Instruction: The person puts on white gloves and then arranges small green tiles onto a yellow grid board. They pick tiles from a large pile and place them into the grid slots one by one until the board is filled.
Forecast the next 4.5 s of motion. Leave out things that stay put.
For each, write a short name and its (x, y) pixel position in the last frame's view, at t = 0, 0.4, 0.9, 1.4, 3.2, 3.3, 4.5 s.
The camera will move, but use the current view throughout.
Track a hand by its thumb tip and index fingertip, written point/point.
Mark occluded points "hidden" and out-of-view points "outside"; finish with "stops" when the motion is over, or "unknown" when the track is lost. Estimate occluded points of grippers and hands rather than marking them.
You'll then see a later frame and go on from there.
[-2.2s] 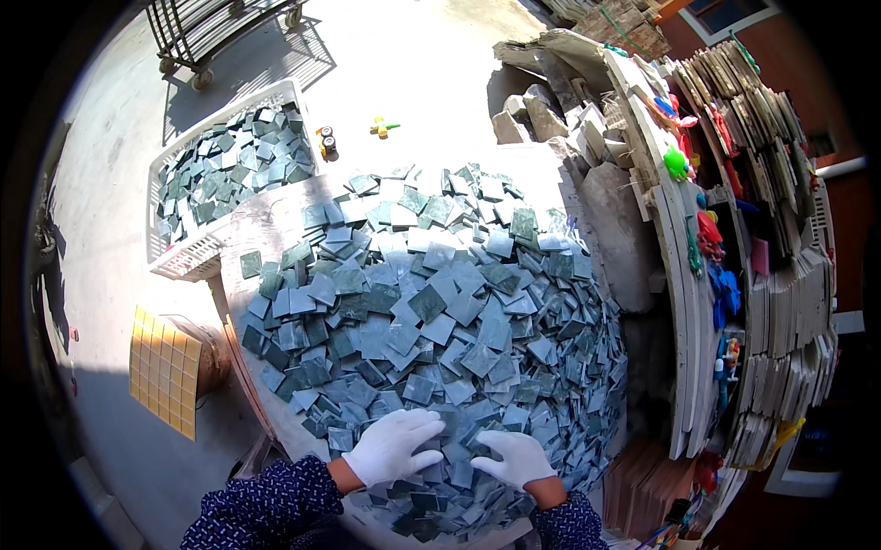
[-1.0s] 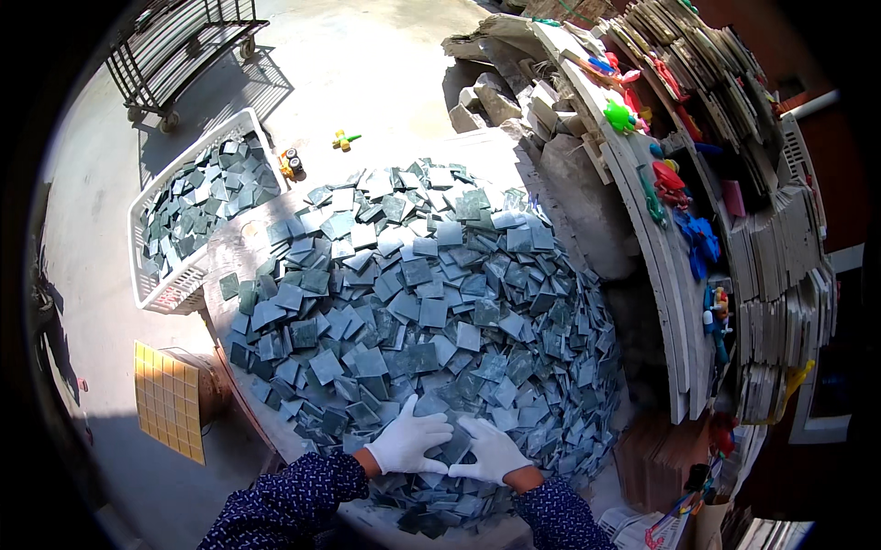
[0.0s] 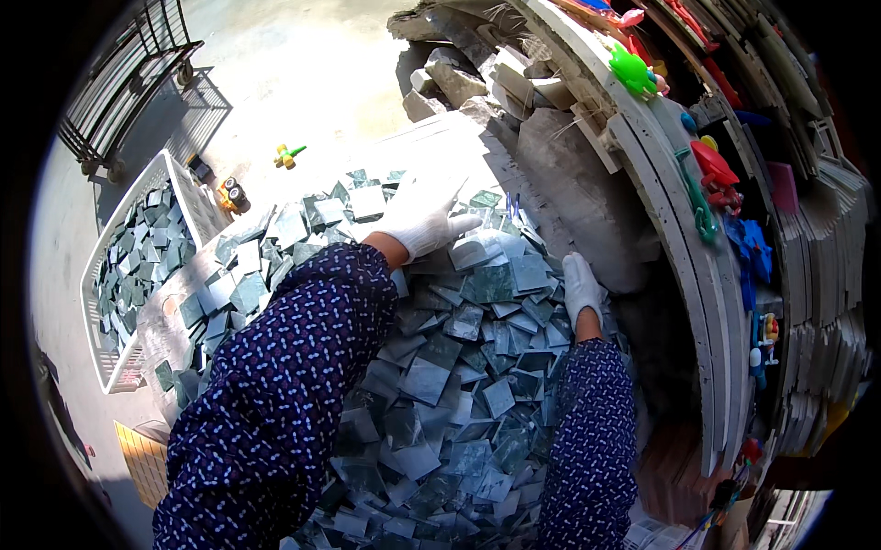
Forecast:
large pile of green tiles: (406, 357) (421, 366) (457, 405) (430, 391) (442, 451) (440, 448) (361, 430)
left hand: (476, 218)/(464, 174) (494, 284)/(478, 258) (453, 464)/(468, 393) (460, 324)/(458, 284) outside/(401, 510) (391, 531)/(381, 482) outside/(466, 548)
right hand: (560, 259)/(567, 254) (533, 288)/(533, 272) (491, 452)/(503, 411) (552, 350)/(557, 340) outside/(470, 531) outside/(478, 517) outside

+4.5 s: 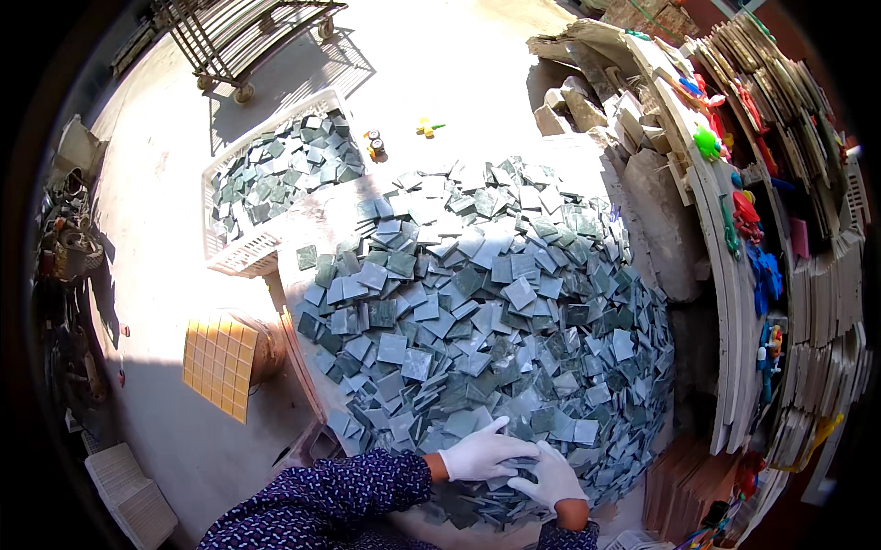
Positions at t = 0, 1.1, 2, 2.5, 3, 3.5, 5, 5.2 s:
large pile of green tiles: (489, 330) (456, 307) (573, 402) (612, 435) (592, 430) (587, 427) (581, 414) (578, 412)
left hand: (509, 472)/(535, 446) (393, 344)/(385, 312) (525, 492)/(545, 458) (592, 498)/(616, 477) (646, 441)/(658, 433) (621, 448)/(625, 435) (579, 483)/(591, 477) (569, 493)/(578, 484)
right hand: (512, 480)/(523, 460) (400, 337)/(401, 305) (506, 493)/(532, 482) (577, 516)/(582, 518) (627, 469)/(626, 471) (617, 473)/(617, 467) (564, 487)/(583, 490) (555, 491)/(571, 488)

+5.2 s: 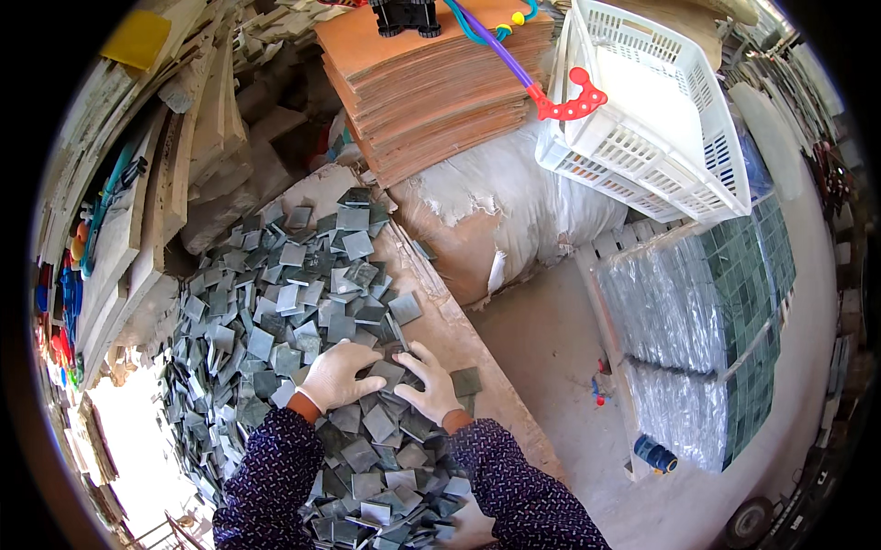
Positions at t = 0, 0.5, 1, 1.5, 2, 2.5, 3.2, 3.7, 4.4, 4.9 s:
large pile of green tiles: (303, 364) (298, 384) (297, 380) (297, 389) (276, 416) (266, 459) (288, 474) stops
left hand: (382, 385)/(378, 359) (361, 498)/(349, 473) (311, 511)/(279, 482) (324, 511)/(296, 484) (327, 503)/(296, 472) (336, 511)/(309, 488) outside outside outside outside
right hand: (396, 390)/(397, 356) (365, 486)/(356, 458) (362, 479)/(352, 447) (443, 230)/(455, 236) (276, 366)/(263, 330) (304, 461)/(291, 438) (416, 547)/(385, 533) outside/(481, 539) (509, 518)/(498, 506) (488, 546)/(481, 543)

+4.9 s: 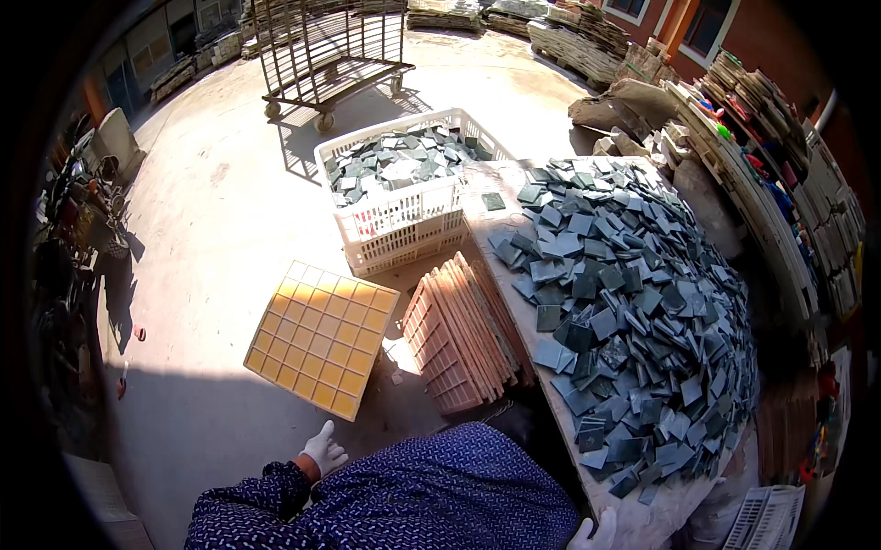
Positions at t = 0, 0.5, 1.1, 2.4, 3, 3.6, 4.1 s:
yellow grid board: (322, 337) (324, 341) (493, 488) (543, 486) (550, 496) stops
left hand: (332, 420)/(341, 431) (304, 393)/(314, 377) (410, 459)/(438, 442) (484, 418)/(478, 409) (614, 371)/(614, 320) (564, 472)/(589, 456) (585, 411)/(595, 377)
right hand: (589, 517)/(611, 509) (544, 489)/(554, 481) outside/(543, 537) (563, 539)/(586, 534) (652, 415)/(675, 413) (582, 474)/(606, 462) (621, 434)/(653, 441)

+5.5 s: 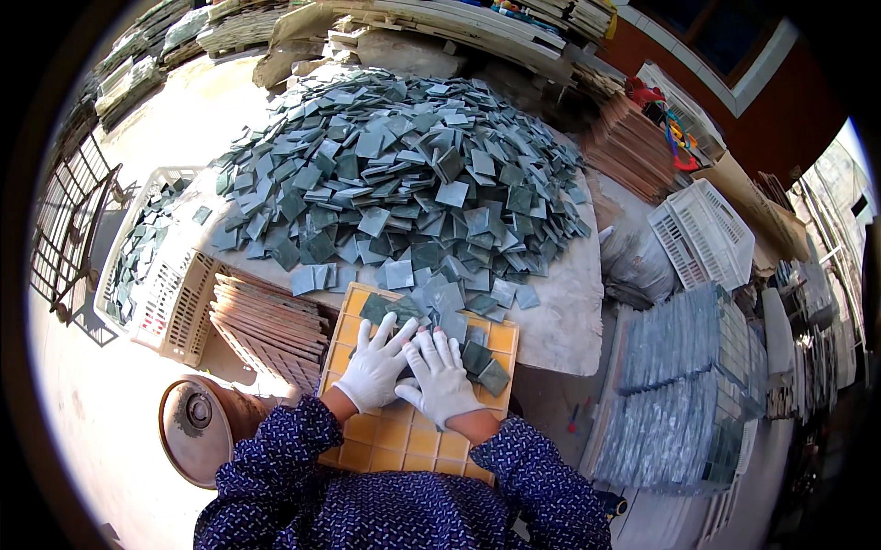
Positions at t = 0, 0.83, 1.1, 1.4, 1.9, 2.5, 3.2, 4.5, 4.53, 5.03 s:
yellow grid board: (417, 385) (420, 372) (415, 373) (415, 372) (415, 372) (420, 382) (420, 403) (424, 380) stops
small green square tile: (445, 402) (445, 402) (445, 402) (442, 405) (468, 456) (488, 460) stops
small green square tile: hidden (379, 372) (379, 372) (380, 372) (328, 428) (340, 442) (345, 427) stops
left hand: (413, 377)/(421, 336) (346, 399)/(335, 362) (353, 397)/(344, 361) (379, 389)/(371, 353) (325, 444)/(324, 410) (331, 439)/(316, 410) (324, 406)/(332, 407) (337, 378)/(337, 391) (337, 380)/(337, 393) (332, 457)/(333, 420)
right hand: (402, 385)/(409, 340) (484, 408)/(515, 377) (460, 416)/(489, 386) (436, 415)/(463, 385) (474, 477)/(480, 448) (497, 453)/(505, 445) (502, 449)/(500, 450) (508, 423)/(501, 425) (508, 426)/(500, 426) (485, 479)/(494, 452)

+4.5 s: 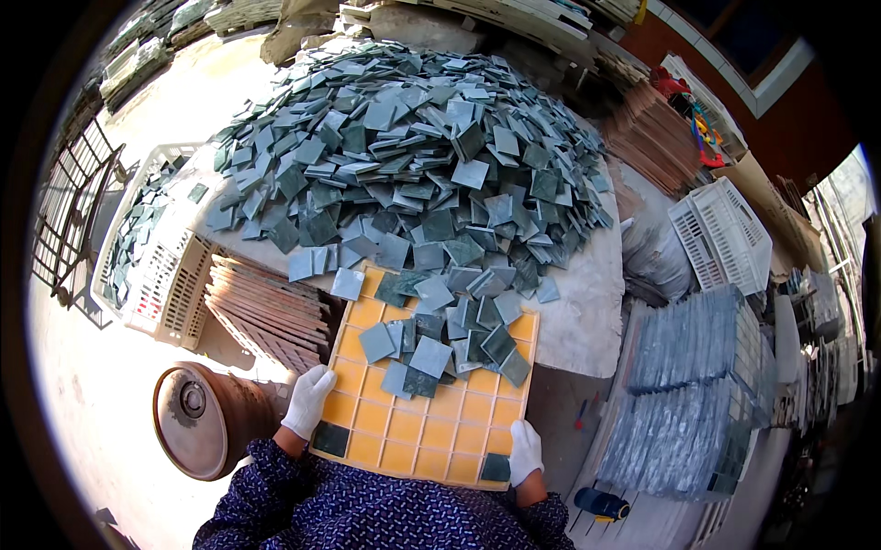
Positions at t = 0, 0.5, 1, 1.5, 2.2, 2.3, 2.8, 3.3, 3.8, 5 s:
small green square tile: (420, 382) (420, 382) (420, 382) (423, 394) (356, 450) (356, 449) (366, 448) (367, 446) (367, 446) hidden
small green square tile: hidden hidden hidden (470, 372) (465, 461) (462, 465) (454, 467) (452, 474) stops
small grey-green square tile: (396, 379) (396, 379) (396, 379) (396, 379) (396, 379) (396, 379) (396, 379) (396, 379) (393, 397) (388, 458)
small green square tile: hidden hidden hidden hidden hidden hidden hidden hidden (453, 356) (429, 458)
left hand: (334, 372)/(334, 385) (328, 455)/(329, 416) (331, 443)/(337, 420) (417, 402)/(429, 363) (360, 465)/(358, 429) (360, 465)/(358, 429) (357, 464)/(361, 430) (382, 432)/(388, 404) (399, 396)/(394, 364) (384, 456)/(391, 430)
right hand: (515, 424)/(507, 423) (489, 481)/(500, 453) (471, 465)/(480, 437) (471, 377)/(472, 366) (479, 454)/(476, 441) (474, 459)/(473, 446) (457, 476)/(460, 450) (426, 391)/(439, 366) (435, 379)/(445, 348) (439, 455)/(447, 426)

